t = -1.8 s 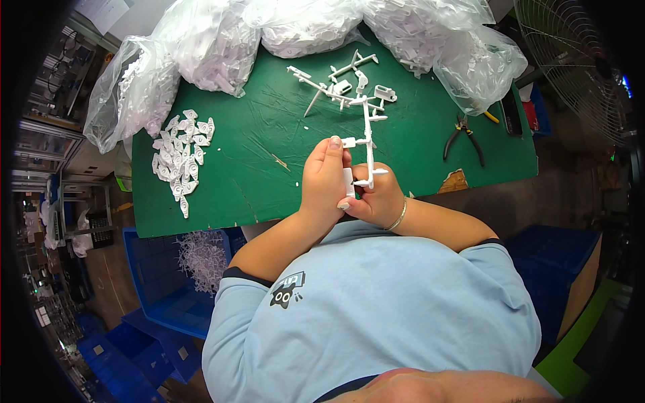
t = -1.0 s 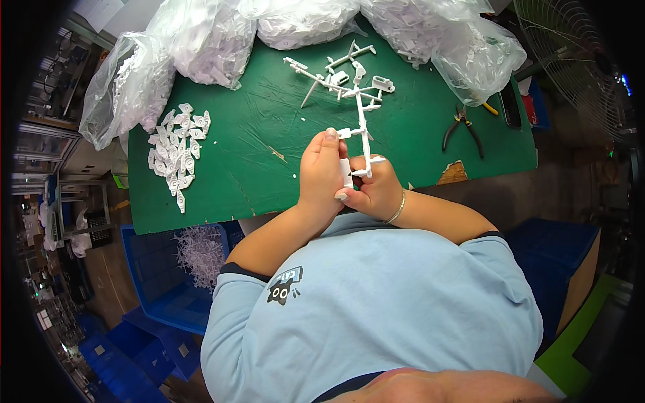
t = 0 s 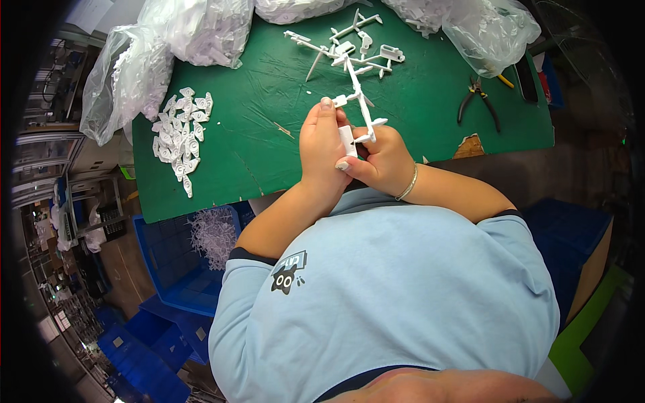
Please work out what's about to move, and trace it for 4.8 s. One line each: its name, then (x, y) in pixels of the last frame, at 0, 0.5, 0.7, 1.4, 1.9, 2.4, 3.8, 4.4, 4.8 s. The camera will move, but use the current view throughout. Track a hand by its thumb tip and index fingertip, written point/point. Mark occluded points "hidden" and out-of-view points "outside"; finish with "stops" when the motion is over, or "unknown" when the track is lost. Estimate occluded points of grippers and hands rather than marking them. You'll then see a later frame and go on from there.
white plastic sprue: (360, 97) (356, 95) (355, 92) (342, 96) (360, 107) (378, 123) (365, 105) (378, 106) (388, 107)
small white plastic clip: (340, 101) (336, 99) (335, 98) (322, 101) (336, 111) (356, 124) (343, 107) stops
rectangular white plastic housing: (348, 141) (344, 139) (344, 138) (331, 148) (342, 160) (358, 171) (349, 158) (350, 154) (359, 139)
left hand: (321, 96)/(338, 112) (316, 94)/(335, 110) (317, 95)/(335, 111) (308, 97)/(325, 117) (317, 105)/(333, 122) (336, 118)/(352, 134) (324, 105)/(337, 129) (326, 103)/(341, 125) unknown
right hand: (337, 168)/(350, 154) (334, 166)/(349, 156) (334, 164)/(349, 156) (348, 159)/(358, 147) (361, 128)/(349, 135) (353, 132)/(357, 129) (359, 185)/(360, 158) (362, 156)/(366, 152) (365, 149)/(368, 147)

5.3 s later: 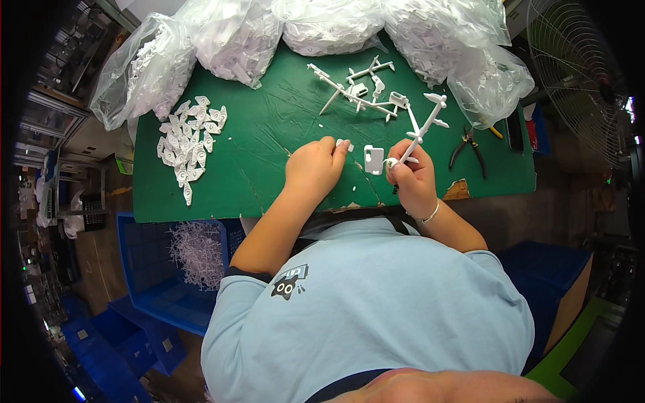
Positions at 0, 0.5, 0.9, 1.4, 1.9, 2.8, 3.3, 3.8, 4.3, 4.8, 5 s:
white plastic sprue: (419, 136) (346, 152) (141, 225) hidden hidden hidden hidden hidden hidden hidden hidden
white plastic sprue: (339, 90) (339, 90) (339, 90) (339, 90) (339, 90) (349, 162) (338, 104) (341, 118) (366, 137) (380, 155) (369, 153)
black trimming knife: (396, 187) (364, 177) (326, 139) (355, 148) (509, 78) (379, 139) (397, 139) (371, 134) (371, 132) (370, 130) (378, 143)
small white plastic clip: (346, 145) (329, 139) hidden hidden hidden hidden hidden hidden hidden hidden hidden
small white plastic clip: hidden hidden hidden hidden hidden hidden (329, 127) (319, 125) (344, 142) (358, 154) (349, 153)
rectangular white plastic housing: hidden hidden hidden hidden hidden hidden (364, 144) (330, 165) (353, 182) (359, 196) (350, 198)
left hand: (344, 142)/(328, 156) (346, 196)/(343, 186) (149, 229)/(155, 226) (190, 261)/(188, 269) (271, 99)/(266, 112) (340, 162)/(323, 164) (267, 103)/(268, 89) (308, 125)/(323, 136) (328, 139)/(345, 157) (342, 150)/(356, 171) (331, 148)/(347, 169)
right hand: (389, 163)/(393, 164) (350, 186)/(357, 181) (337, 146)/(332, 134) (361, 150)/(361, 141) (491, 71)/(504, 66) (377, 148)/(378, 136) (375, 148)/(379, 145) (369, 140)/(359, 144) (361, 153)/(348, 140) (351, 145)/(354, 112) (361, 151)/(363, 145)

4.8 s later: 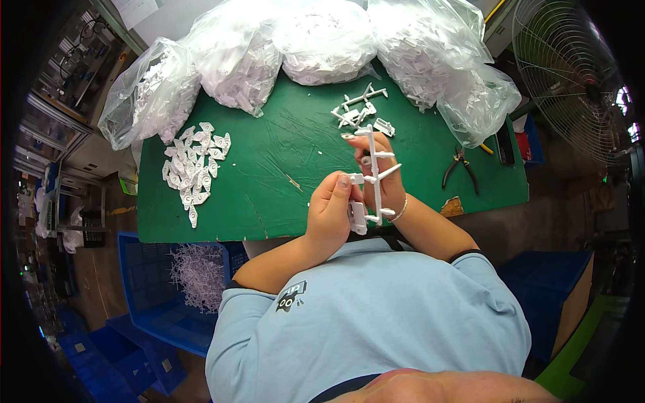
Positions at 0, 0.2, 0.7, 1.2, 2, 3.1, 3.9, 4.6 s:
white plastic sprue: (376, 178) (365, 177) (381, 185) (382, 188) (390, 200) (375, 169) (376, 169) hidden
black trimming knife: (366, 156) (373, 168) (372, 178) hidden hidden hidden hidden hidden
small white plastic clip: (356, 178) (347, 177) (359, 183) (362, 185) (370, 191) (357, 167) (358, 164) (364, 165)
rectangular white plastic housing: (358, 218) (349, 219) (354, 223) (351, 225) (357, 230) (354, 208) (354, 204) (359, 202)
left hand: (340, 175)/(354, 195) (331, 174)/(346, 193) (342, 176)/(353, 199) (344, 177)/(356, 199) (354, 182)/(362, 207) (342, 163)/(349, 189) (343, 161)/(350, 184) (349, 160)/(356, 183)
right hand: (349, 170)/(350, 140) (358, 176)/(359, 170) (352, 185)/(356, 185) (356, 188)/(361, 188) (359, 199)/(371, 198) (350, 223)/(361, 216) (350, 220)/(352, 217) (354, 217)/(358, 211)

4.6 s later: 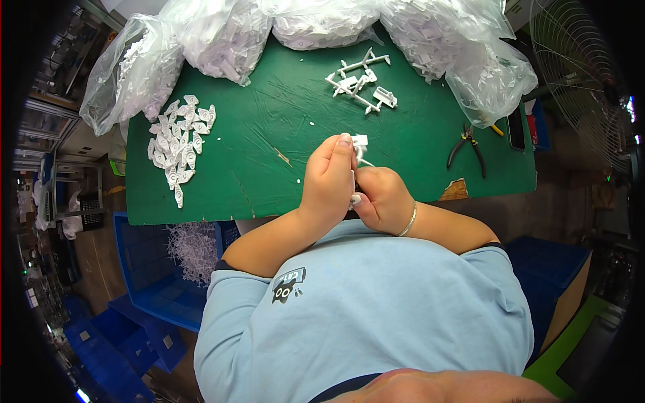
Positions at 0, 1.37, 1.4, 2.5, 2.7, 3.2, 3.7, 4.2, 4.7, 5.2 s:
black trimming knife: hidden hidden hidden hidden hidden (374, 191) (389, 172) (401, 155) (528, 88) (507, 110)
small white plastic clip: (360, 141) (360, 136) (360, 136) (361, 143) (361, 142) (368, 141) (366, 142) (381, 158) hidden hidden
left hand: (343, 135)/(350, 161) (345, 131)/(351, 157) (345, 131)/(351, 157) (347, 138)/(354, 162) (348, 138)/(355, 162) (353, 136)/(359, 161) (351, 135)/(356, 164) (374, 154)/(371, 172) (439, 47)/(434, 36) outside
right hand: (347, 199)/(352, 191) (347, 195)/(364, 184) (347, 195)/(363, 185) (351, 197)/(367, 187) (352, 197)/(367, 188) (354, 203)/(372, 192) (370, 186)/(383, 181) (389, 159)/(392, 159) (521, 81)/(524, 85) (497, 99)/(498, 102)

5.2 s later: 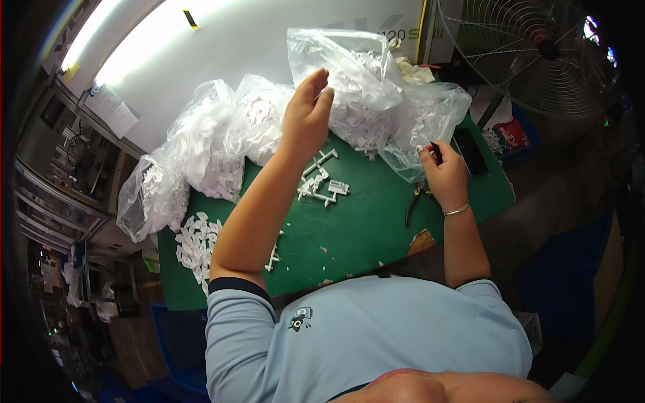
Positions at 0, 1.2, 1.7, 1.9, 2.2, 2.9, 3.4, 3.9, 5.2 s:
white plastic sprue: (316, 195) (319, 195) (314, 207) (324, 228) (337, 247) (341, 247) (345, 251) (326, 231) (336, 232)
black trimming knife: (436, 153) (333, 203) hidden hidden hidden hidden hidden hidden hidden
small white plastic clip: hidden (298, 203) (287, 225) (298, 238) (308, 253) (313, 252) (315, 254) (301, 239) (311, 239)
rectangular white plastic housing: (339, 187) (320, 226) (310, 250) (319, 264) (325, 279) (329, 279) (328, 281) (321, 271) (326, 269)
left hand: (328, 91)/(322, 74) (286, 209)/(302, 206) (276, 227)/(289, 230) (288, 239)/(299, 243) (295, 251)/(306, 258) (300, 250)/(311, 260) (301, 251)/(314, 261) (291, 240)/(300, 252) (299, 239)/(312, 248)
right hand: (421, 150)/(427, 150) (323, 178)/(318, 187) (313, 228)/(312, 227) (306, 236)/(306, 235) (306, 261)/(309, 251) (305, 255)/(317, 253) (308, 261)/(324, 260) (319, 271)/(320, 267) (312, 290)/(322, 275)

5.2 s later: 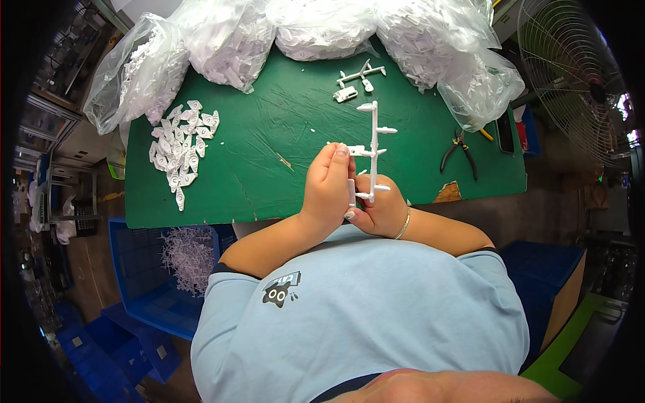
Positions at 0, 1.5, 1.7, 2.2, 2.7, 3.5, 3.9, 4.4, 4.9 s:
white plastic sprue: (374, 153) (378, 128) stops
white plastic sprue: (361, 75) (361, 75) (361, 75) (361, 75) (361, 75) (362, 97) (368, 73) (392, 114) (365, 165)
black trimming knife: hidden (403, 164) (403, 156) (488, 116) (525, 115) (443, 130) (444, 129) (422, 145) (391, 165)
small white plastic clip: (356, 150) (373, 157) (385, 164) (471, 105) hidden hidden hidden hidden hidden
rectangular white plastic housing: (352, 193) (356, 195) (366, 198) (437, 108) hidden hidden hidden hidden hidden
left hand: (341, 146)/(352, 163) (357, 147)/(360, 166) (381, 158)/(379, 174) (460, 65)/(448, 85) outside (347, 96)/(341, 86) (354, 78)/(354, 71) (333, 101)/(335, 91) (314, 125)/(337, 137)
right hand: (340, 216)/(351, 200) (382, 170)/(388, 170) (391, 158)/(392, 162) (474, 109)/(479, 97) (512, 103)/(515, 100) (428, 129)/(430, 131) (427, 127)/(431, 123) (401, 137)/(395, 123) (406, 138)/(382, 132)

